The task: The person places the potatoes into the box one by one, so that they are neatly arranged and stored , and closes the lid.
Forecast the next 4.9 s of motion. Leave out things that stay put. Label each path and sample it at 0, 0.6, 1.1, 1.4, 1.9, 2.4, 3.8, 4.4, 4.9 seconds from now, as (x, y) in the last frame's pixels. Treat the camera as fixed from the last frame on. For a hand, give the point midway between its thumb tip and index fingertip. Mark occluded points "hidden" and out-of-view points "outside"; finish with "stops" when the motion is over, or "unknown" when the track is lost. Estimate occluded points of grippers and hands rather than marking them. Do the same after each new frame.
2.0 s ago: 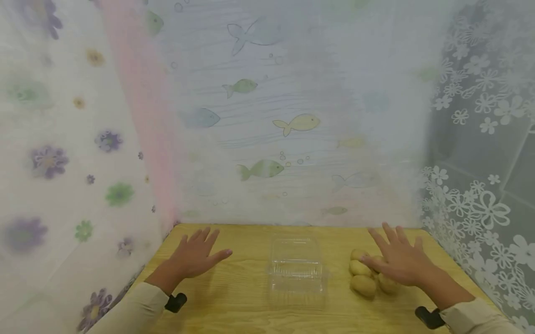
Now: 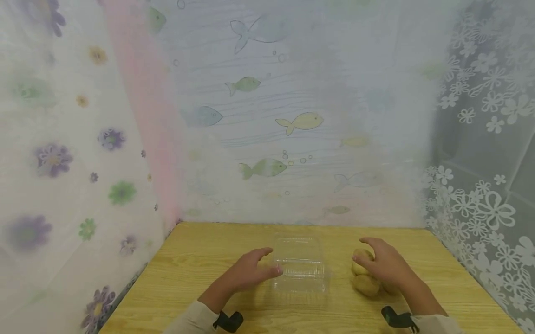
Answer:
left hand: (275, 258) (278, 267) (279, 276) stops
right hand: (352, 247) (356, 249) (360, 251) (364, 251) (369, 255) (372, 257) (375, 258) (377, 256) (376, 250)

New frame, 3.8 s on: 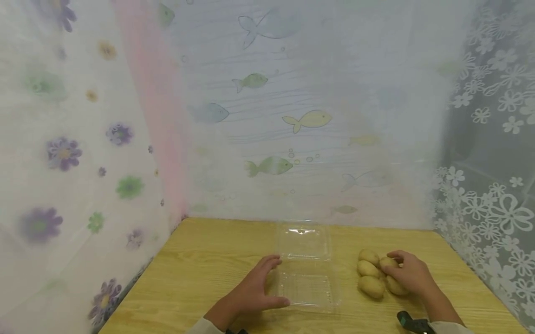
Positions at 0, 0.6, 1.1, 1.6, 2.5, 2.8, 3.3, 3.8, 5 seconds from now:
small yellow potato: (389, 265) (389, 263) (388, 258) (382, 254) (360, 243) (356, 239) (350, 236) (338, 237) (307, 251)
right hand: (381, 259) (383, 257) (382, 252) (376, 249) (353, 238) (350, 235) (343, 232) (331, 234) (302, 250)

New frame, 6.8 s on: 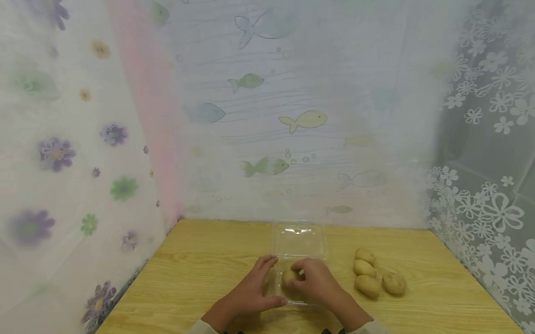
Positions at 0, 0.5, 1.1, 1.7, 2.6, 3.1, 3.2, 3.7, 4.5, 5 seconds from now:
right hand: (286, 278) (286, 281) (289, 280) (290, 278) (287, 277) (287, 277) (288, 276) (291, 274) (303, 256) (318, 246)

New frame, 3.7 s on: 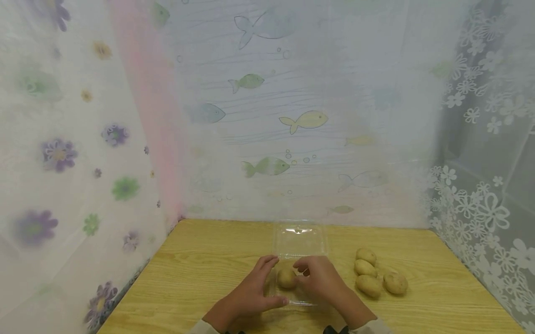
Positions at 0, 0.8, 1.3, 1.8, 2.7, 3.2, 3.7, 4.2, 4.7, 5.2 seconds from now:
right hand: (291, 273) (303, 255) (318, 245) (331, 242) (346, 244) (355, 246) (359, 247) stops

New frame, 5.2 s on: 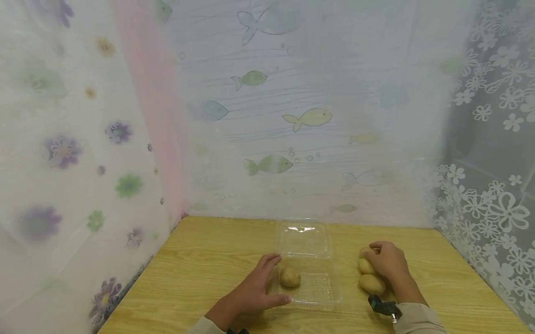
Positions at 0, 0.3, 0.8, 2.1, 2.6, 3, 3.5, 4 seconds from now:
small yellow potato: (367, 253) (368, 253) (367, 252) (364, 245) (358, 241) (353, 240) (345, 241) (337, 246)
right hand: (364, 247) (365, 248) (365, 247) (358, 238) (352, 235) (348, 234) (339, 236) (331, 240)

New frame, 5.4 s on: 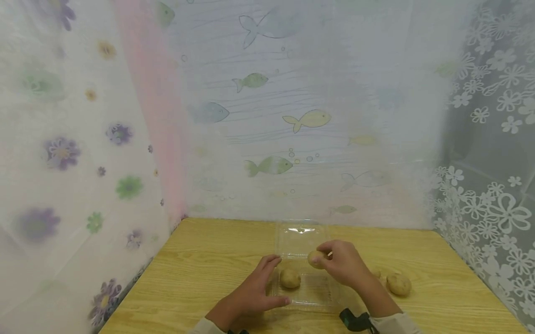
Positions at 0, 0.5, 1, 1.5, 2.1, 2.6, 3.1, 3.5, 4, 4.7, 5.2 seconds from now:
small yellow potato: (317, 259) (313, 262) (312, 264) (310, 268) (310, 272) (309, 274) stops
right hand: (310, 256) (307, 258) (305, 262) (303, 266) (303, 268) (302, 272) (302, 272) (303, 274) (303, 276) (308, 280) (307, 279)

